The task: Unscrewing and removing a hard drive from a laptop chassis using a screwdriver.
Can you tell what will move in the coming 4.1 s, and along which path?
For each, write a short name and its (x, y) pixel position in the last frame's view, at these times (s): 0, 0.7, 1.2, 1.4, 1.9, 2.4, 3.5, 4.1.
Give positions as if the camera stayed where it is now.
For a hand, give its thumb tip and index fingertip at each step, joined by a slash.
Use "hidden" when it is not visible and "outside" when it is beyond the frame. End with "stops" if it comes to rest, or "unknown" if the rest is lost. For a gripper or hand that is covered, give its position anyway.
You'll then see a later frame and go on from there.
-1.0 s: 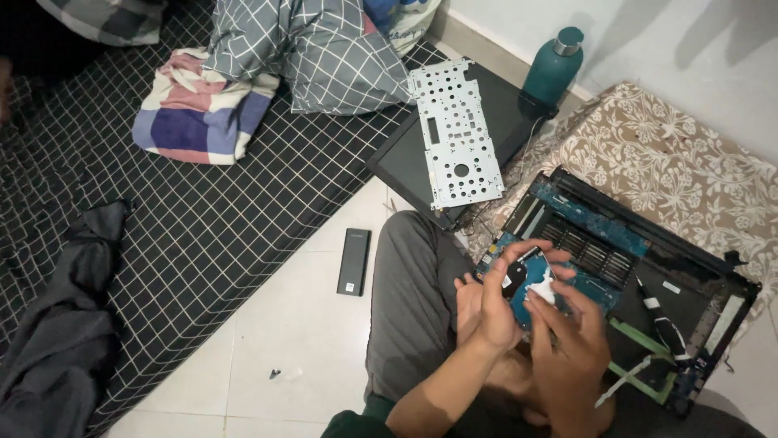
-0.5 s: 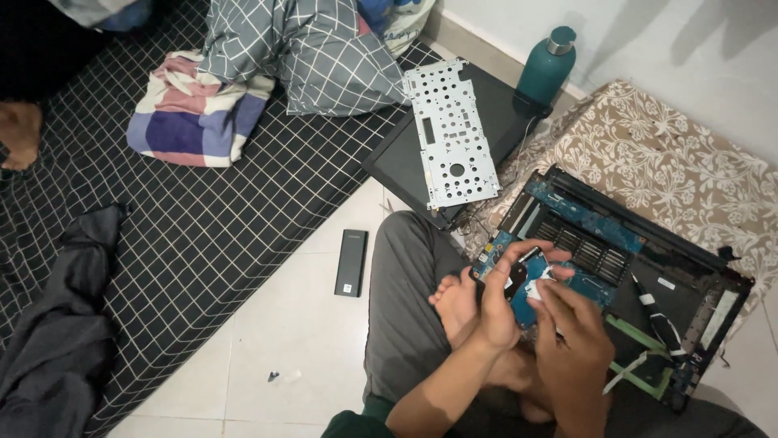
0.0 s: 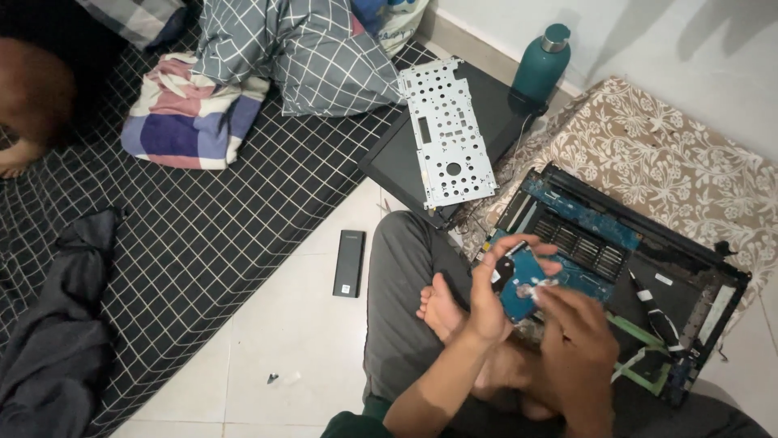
blue and black laptop hard drive: (519, 281) (524, 283) (529, 286) (540, 283) (527, 283) (531, 287) (497, 275) (457, 261)
small white tissue wad: (539, 291) (534, 292) (529, 294) (527, 294) (521, 294) (546, 288) (508, 306) hidden
left hand: (493, 252)/(536, 243) (502, 253)/(543, 247) (506, 252)/(549, 251) (509, 259)/(558, 260) (504, 257)/(551, 258) (509, 259)/(557, 257) (459, 248)/(504, 238) (420, 244)/(441, 222)
right hand: (551, 304)/(533, 296) (543, 304)/(540, 280) (541, 300)/(527, 293) (531, 310)/(518, 301) (535, 299)/(524, 291) (540, 288)/(532, 279) (496, 329)/(503, 304) (489, 340)/(477, 323)

